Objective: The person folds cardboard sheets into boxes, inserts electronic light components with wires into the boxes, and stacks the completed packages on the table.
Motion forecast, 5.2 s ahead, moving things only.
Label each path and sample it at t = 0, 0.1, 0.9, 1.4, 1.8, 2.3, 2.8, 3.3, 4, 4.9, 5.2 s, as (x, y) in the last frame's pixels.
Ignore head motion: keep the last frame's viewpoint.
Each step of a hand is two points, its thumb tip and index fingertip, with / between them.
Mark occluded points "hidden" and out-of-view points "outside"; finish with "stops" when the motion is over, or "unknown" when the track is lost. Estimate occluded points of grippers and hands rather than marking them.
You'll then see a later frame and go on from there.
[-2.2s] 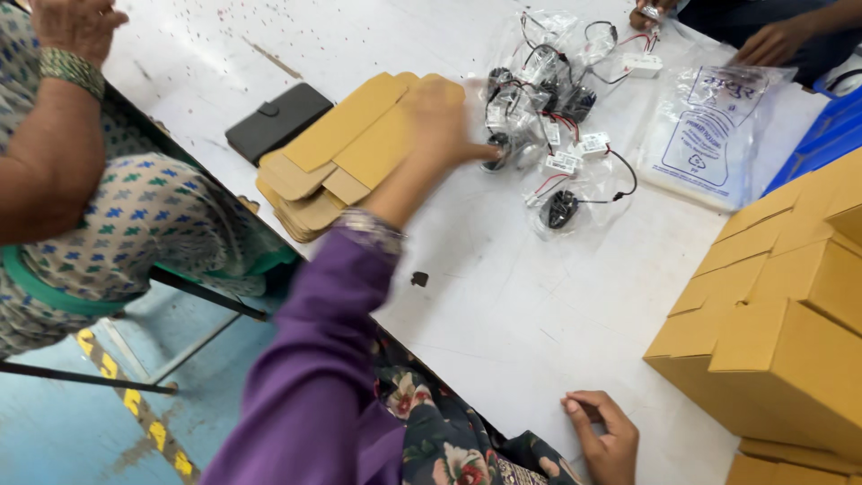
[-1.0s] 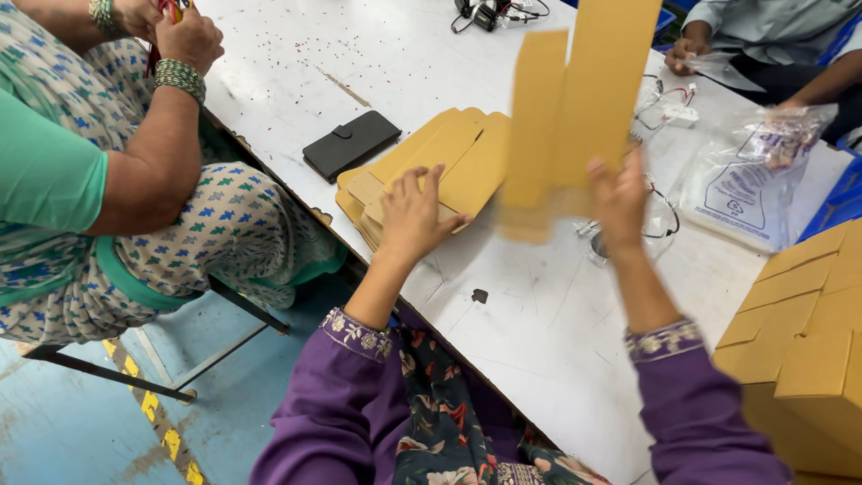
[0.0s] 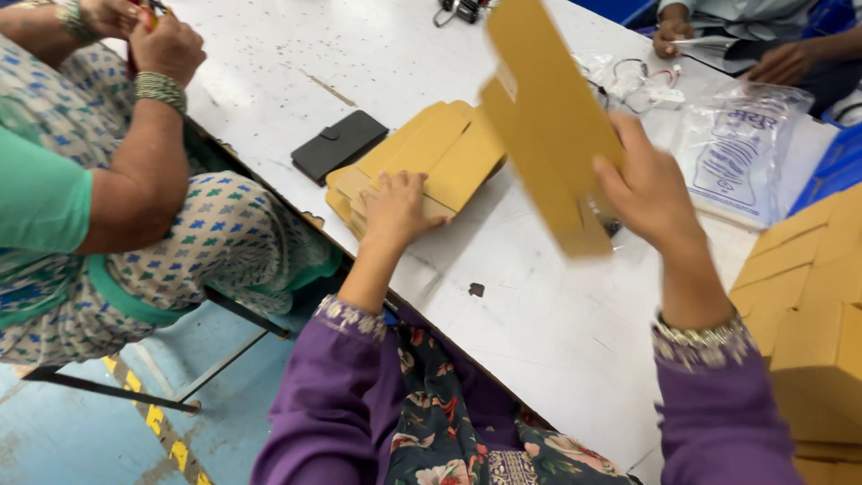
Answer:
tan cardboard box: (552, 128) (579, 220) (574, 292) (601, 317) (584, 315) (583, 315) (568, 313) (578, 319) (572, 318) (561, 347) (566, 342)
left hand: (451, 222)/(427, 174) (468, 220)/(448, 175) (541, 296)/(534, 279) (590, 339)/(589, 271) (584, 333)/(566, 291) (581, 336)/(543, 239) (566, 343)/(556, 276) (571, 309)/(556, 228) (582, 317)/(580, 283) (564, 316)/(574, 297) (576, 366)/(589, 319)
right hand: (601, 166)/(608, 125) (630, 230)/(632, 190) (548, 359)/(602, 249) (644, 342)/(567, 278) (628, 365)/(557, 278) (627, 337)/(568, 276) (588, 342)/(618, 273) (595, 351)/(606, 306) (583, 343)/(624, 281) (571, 363)/(600, 295) (566, 370)/(615, 303)

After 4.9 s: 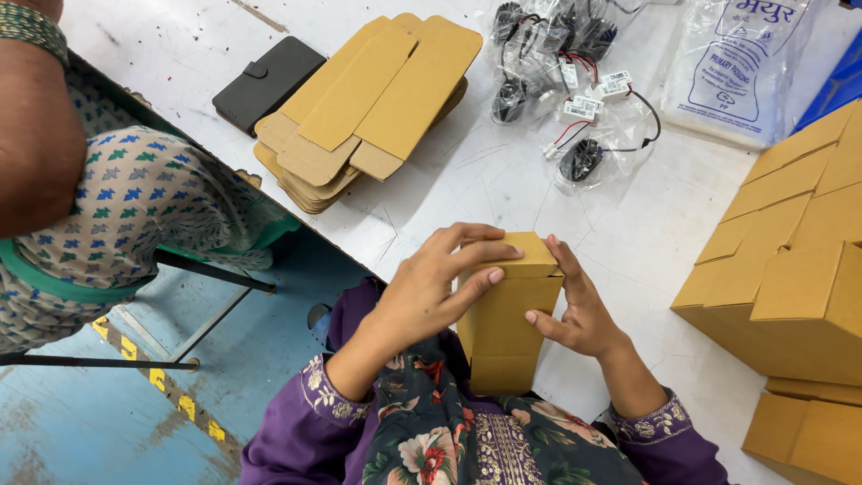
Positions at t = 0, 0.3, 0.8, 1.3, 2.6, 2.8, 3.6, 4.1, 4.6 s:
tan cardboard box: (512, 303) (514, 299) (508, 295) (515, 289) (473, 227) (479, 225) (500, 218) stops
bagged black light with wires and white driver: (580, 159) (580, 159) (580, 159) (580, 159) (549, 213) (573, 202) (498, 221) (508, 221) (494, 242)
left hand: (501, 276)/(513, 251) (515, 329)/(529, 275) (521, 326)/(506, 283) (521, 314)/(514, 283) (477, 276)/(445, 216) (486, 274)/(449, 213) (511, 267)/(476, 207) stops
right hand: (532, 314)/(556, 240) (524, 323)/(569, 248) (521, 323)/(543, 274) (531, 315)/(549, 281) (539, 234)/(557, 197) (565, 217)/(585, 178) (502, 228)/(517, 190) (508, 217)/(537, 198) (493, 226)/(501, 217)

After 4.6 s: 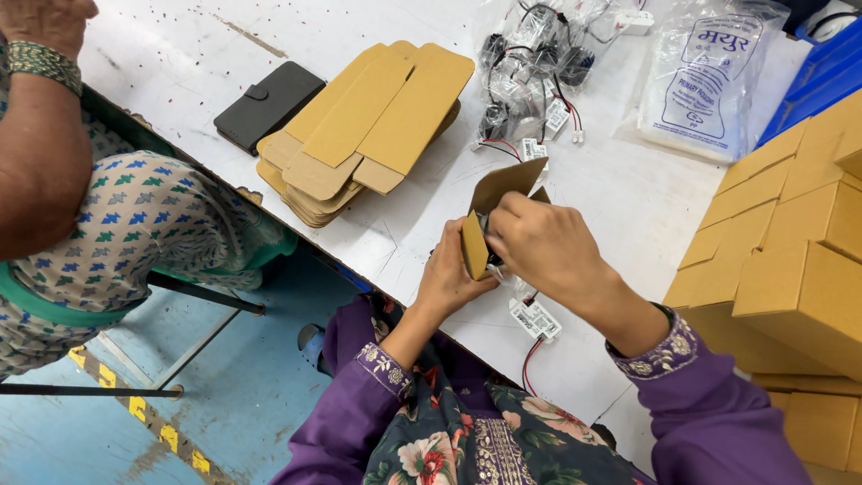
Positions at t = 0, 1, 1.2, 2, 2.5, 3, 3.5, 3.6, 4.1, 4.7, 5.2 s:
tan cardboard box: (496, 226) (497, 217) (502, 222) (495, 219) (496, 218) (494, 219) (496, 223) (493, 225) (490, 225) (486, 239) (471, 263)
bagged black light with wires and white driver: (498, 249) (502, 232) (497, 235) (487, 235) (490, 230) (489, 230) (486, 232) (490, 234) hidden hidden hidden
left hand: (502, 276)/(472, 215) (500, 270)/(466, 212) (500, 269)/(468, 212) (497, 271)/(466, 209) (496, 271)/(466, 210) (494, 272)/(463, 210) (498, 273)/(465, 211) (498, 274)/(465, 212) (471, 213)/(474, 193) (472, 223)/(470, 204) (469, 283)/(462, 242)
right hand: (493, 237)/(501, 228) (554, 333)/(566, 299) (584, 309)/(610, 275) (517, 226)/(506, 211) (563, 235)/(555, 216) (559, 215)/(557, 210) (505, 240)/(508, 222) (515, 233)/(506, 216) (497, 230)/(496, 227) (508, 223)/(503, 200) (511, 286)/(494, 234)

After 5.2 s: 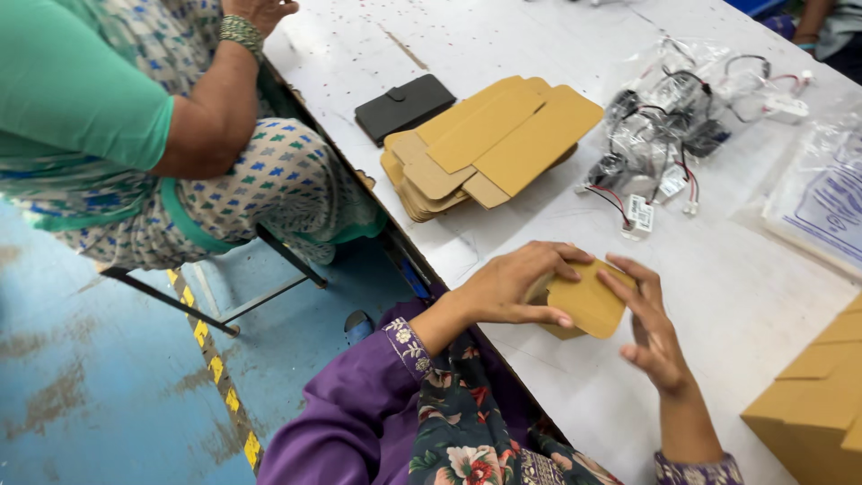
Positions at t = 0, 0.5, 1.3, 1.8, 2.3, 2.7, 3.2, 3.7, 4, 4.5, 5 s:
tan cardboard box: (582, 299) (599, 293) (621, 291) (654, 299) (704, 322) outside outside outside stops
tan cardboard box: hidden hidden hidden hidden hidden hidden hidden hidden (522, 134) (616, 239) (659, 301)
flat tan cardboard box blank: (502, 139) (502, 139) (502, 139) (502, 139) (502, 139) (502, 139) (502, 139) (522, 133) (514, 116) (552, 160) (596, 210)
left hand: (563, 319)/(567, 278) (578, 305)/(581, 269) (594, 345)/(586, 261) (585, 345)/(596, 318) (608, 349)/(642, 300) (733, 227)/(717, 218) outside (549, 200)/(534, 131) (516, 150)/(500, 126) (567, 242)/(549, 216) (606, 309)/(596, 248)
right hand: (606, 335)/(603, 281) (600, 312)/(602, 289) (608, 323)/(595, 306) (602, 348)/(627, 333) (627, 358)/(645, 349) (790, 459)/(793, 452) (808, 449)/(828, 443) (705, 393)/(713, 387) (586, 317)/(588, 296) (669, 243)/(665, 221) (647, 280)/(648, 240)

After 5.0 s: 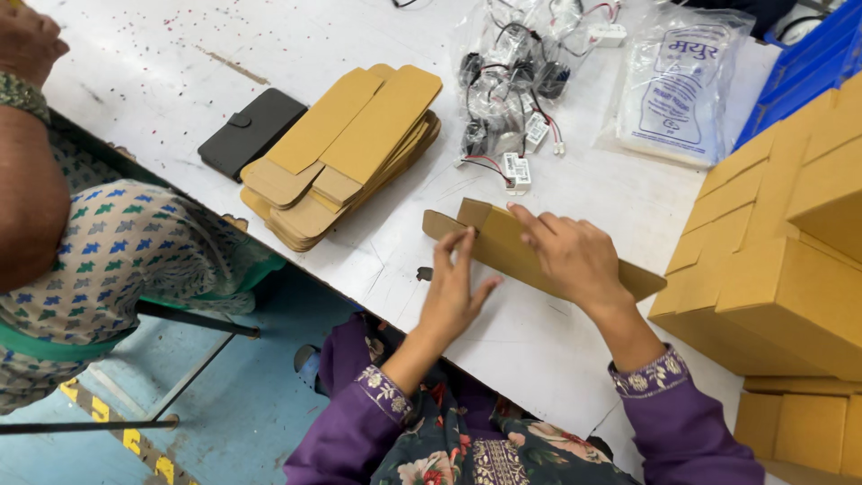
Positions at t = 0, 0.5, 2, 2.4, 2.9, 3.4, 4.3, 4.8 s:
tan cardboard box: (539, 253) (527, 259) (521, 294) (521, 295) (520, 300) (481, 266) (506, 285) (487, 302)
flat tan cardboard box blank: (449, 188) (510, 230) (507, 236) (515, 235) (540, 253) stops
left hand: (501, 275)/(471, 223) (509, 290)/(486, 258) (479, 289)/(469, 282) (477, 290)/(470, 277) (472, 295)/(466, 280) (480, 312)/(431, 246) (506, 334)/(491, 280) (477, 333)/(464, 257)
right hand: (522, 238)/(509, 202) (514, 283)/(490, 239) (511, 282)/(505, 249) (525, 261)/(516, 250) (489, 317)/(483, 242) (498, 294)/(520, 208) (499, 320)/(538, 249) (496, 323)/(516, 250)

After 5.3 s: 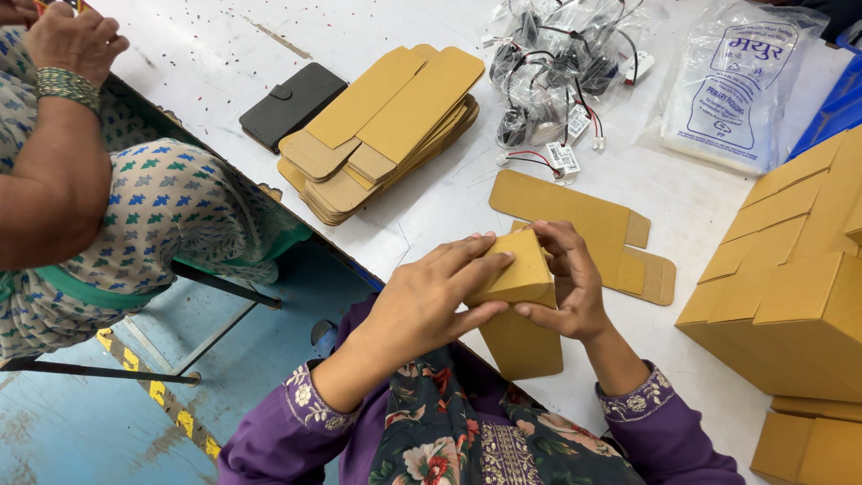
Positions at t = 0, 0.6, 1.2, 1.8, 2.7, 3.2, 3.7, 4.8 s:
tan cardboard box: (517, 294) (512, 295) (506, 296) (505, 298) (497, 300) (508, 288) (528, 352) (491, 212)
left hand: (505, 311)/(505, 253) (496, 287)/(504, 248) (500, 326)/(506, 262) (502, 320)/(495, 293) (491, 322)/(491, 268) (474, 249)/(447, 213) (484, 356)/(526, 281) (448, 223)/(432, 182)
right hand: (522, 308)/(543, 223) (520, 308)/(540, 231) (511, 312)/(533, 254) (508, 313)/(527, 285) (509, 307)/(532, 294) (549, 455)/(516, 412) outside/(560, 461) (508, 224)/(530, 171)

